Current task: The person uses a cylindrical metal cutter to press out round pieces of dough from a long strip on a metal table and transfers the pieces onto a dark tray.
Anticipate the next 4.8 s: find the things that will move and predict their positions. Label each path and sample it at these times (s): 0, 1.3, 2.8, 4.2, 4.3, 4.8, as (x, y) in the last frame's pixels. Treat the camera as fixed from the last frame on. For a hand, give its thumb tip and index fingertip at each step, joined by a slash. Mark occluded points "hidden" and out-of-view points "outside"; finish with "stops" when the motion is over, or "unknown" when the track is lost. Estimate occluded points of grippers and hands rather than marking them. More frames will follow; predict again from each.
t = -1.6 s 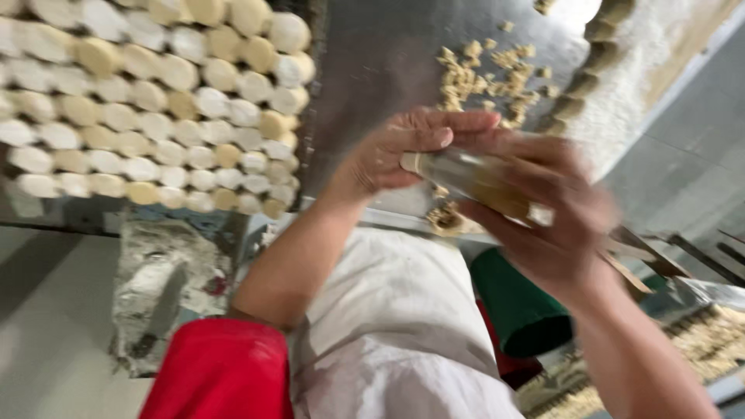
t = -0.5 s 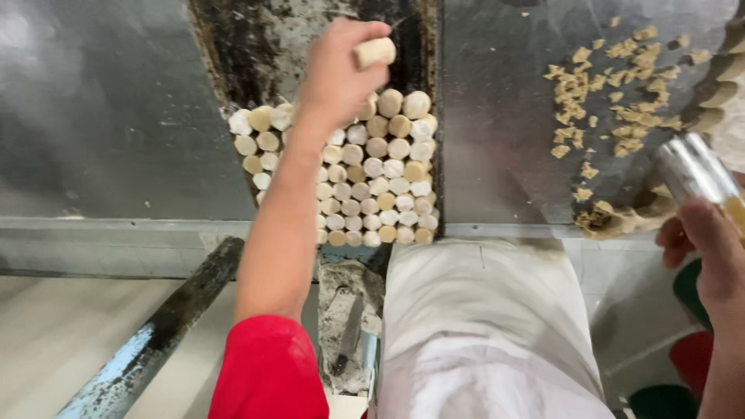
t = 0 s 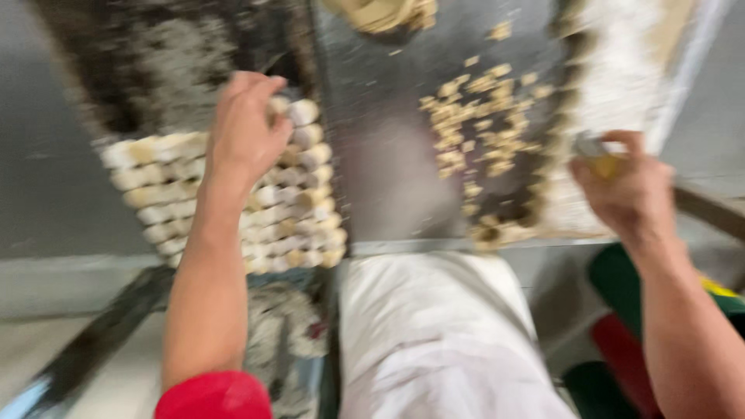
cylindrical metal cutter with yellow handle: (597, 157) outside outside (404, 291) (425, 320) (487, 304)
stack of round dough pieces: (277, 108) (259, 112) stops
left hand: (281, 110)/(285, 74) (576, 31)/outside outside (406, 178)/(432, 194) (397, 177)/(430, 191) (370, 191)/(427, 189)
right hand: (582, 160)/(613, 136) outside outside (418, 318)/(432, 305) (431, 342)/(457, 319) (531, 334)/(559, 272)

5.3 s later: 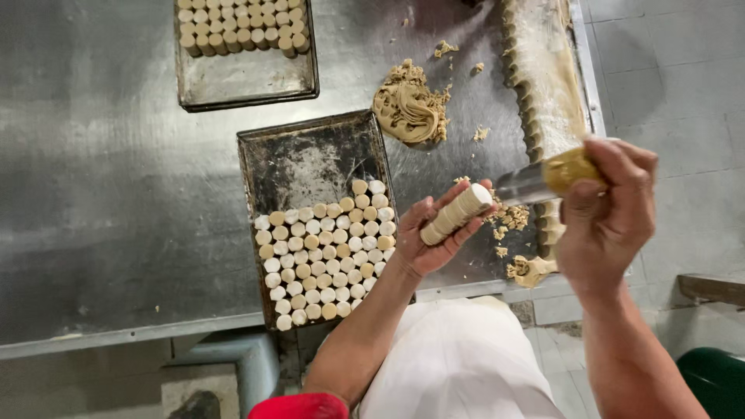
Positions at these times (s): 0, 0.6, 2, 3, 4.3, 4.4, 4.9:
cylindrical metal cutter with yellow handle: (547, 179) (588, 274) (597, 241) (540, 84) (551, 51) (547, 53) (525, 61)
stack of round dough pieces: (456, 214) (327, 191) hidden hidden hidden hidden hidden
small heap of dough scraps: (509, 218) (509, 218) (506, 185) (493, 94) hidden hidden hidden
left hand: (431, 200)/(461, 185) (334, 192)/(335, 181) (547, 215)/(548, 175) (532, 106)/(523, 96) (520, 76)/(527, 53) (522, 75)/(526, 53) (518, 81)/(506, 66)
right hand: (584, 182)/(587, 158) (604, 275)/(602, 266) (586, 243)/(614, 230) (537, 82)/(547, 79) (544, 53)/(560, 46) (542, 52)/(557, 43) (540, 68)/(537, 66)

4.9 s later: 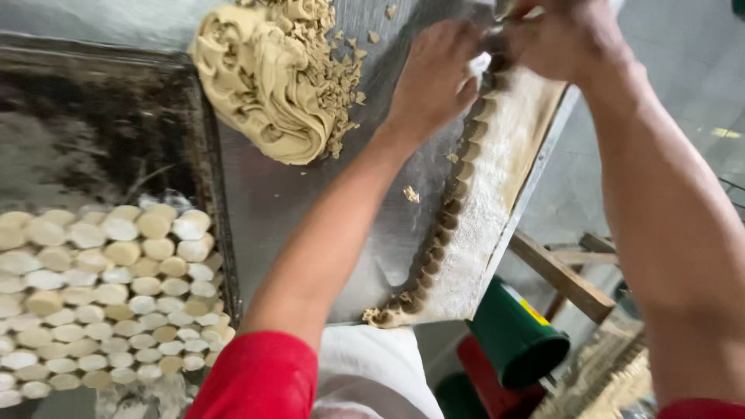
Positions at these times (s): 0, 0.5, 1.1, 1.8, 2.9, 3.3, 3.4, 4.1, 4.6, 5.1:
cylindrical metal cutter with yellow handle: (508, 16) (450, 306) (376, 375) (393, 368) (439, 327) (462, 277) (468, 278) (450, 296) (445, 294) (460, 304)
stack of round dough pieces: hidden (369, 251) (333, 298) (175, 306) outside hidden hidden hidden hidden hidden
left hand: (480, 68)/(478, 27) (368, 219)/(391, 210) (330, 273)/(362, 262) (165, 309)/(196, 268) outside (83, 182)/(36, 137) (219, 217)/(204, 185) (419, 309)/(419, 283) (417, 310)/(417, 298) (427, 295)/(433, 280)
right hand: (518, 43)/(517, 36) (436, 314)/(467, 294) (406, 390)/(425, 365) (428, 379)/(436, 365) (441, 325)/(448, 314) (457, 280)/(477, 273) (462, 281)/(481, 266) (444, 302)/(462, 285) (437, 294)/(454, 286) (450, 305)/(460, 290)

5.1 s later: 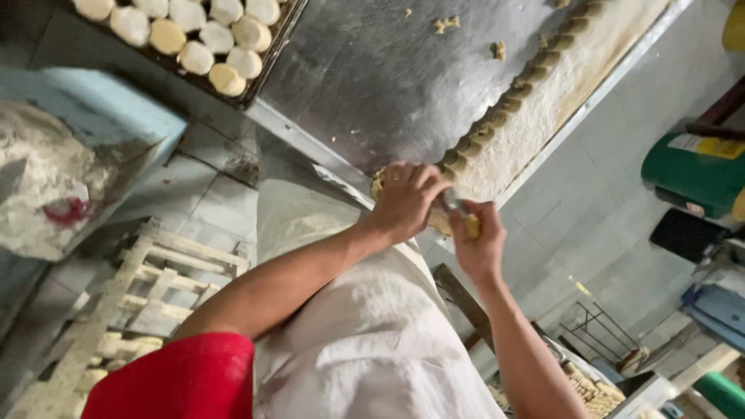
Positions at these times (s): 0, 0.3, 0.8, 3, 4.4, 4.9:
cylindrical metal cutter with yellow handle: (460, 213) (460, 196) (446, 199) (568, 81) hidden hidden
left hand: (429, 197)/(441, 183) (430, 189)/(442, 181) (426, 185)/(428, 181) outside outside (397, 184)/(414, 175)
right hand: (451, 208)/(463, 202) (458, 196)/(473, 194) (442, 200)/(453, 190) (586, 89)/(602, 82) unknown

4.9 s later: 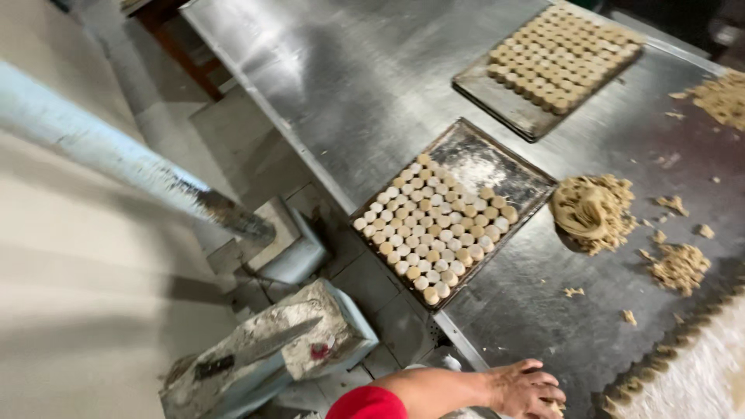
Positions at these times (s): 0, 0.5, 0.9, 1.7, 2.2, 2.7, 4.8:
cylindrical metal cutter with yellow handle: hidden hidden outside outside outside outside (662, 384)
left hand: outside outside/(567, 417) (583, 402)/(588, 389) outside/(613, 418) outside outside (522, 207)/(532, 203)

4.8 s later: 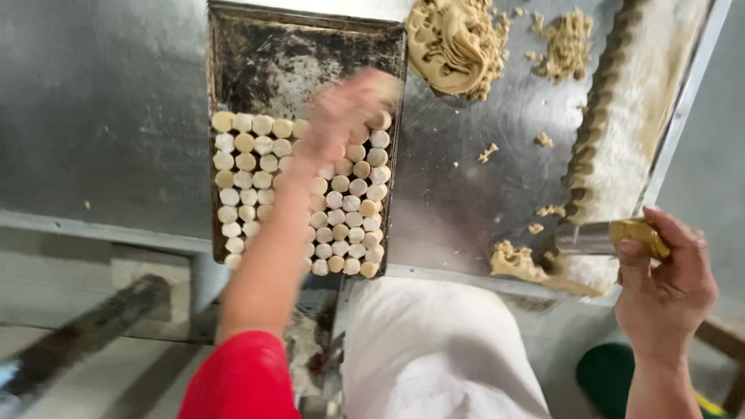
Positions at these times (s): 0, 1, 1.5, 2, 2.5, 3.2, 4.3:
cylindrical metal cutter with yellow handle: (609, 239) (626, 237) (613, 185) (596, 188) (619, 167) (628, 152) (595, 178)
stack of round dough pieces: (375, 93) (312, 114) hidden hidden hidden hidden hidden
left hand: (374, 105)/(379, 85) (324, 109)/(326, 88) (578, 191)/(585, 173) (568, 185)/(571, 180) (581, 179)/(591, 164) (589, 162)/(603, 146) (498, 164)/(520, 156)
right hand: (626, 239)/(650, 216) (614, 236)/(635, 233) (610, 184)/(631, 181) (592, 190)/(601, 179) (607, 167)/(624, 164) (621, 159)/(642, 146) (591, 191)/(615, 156)

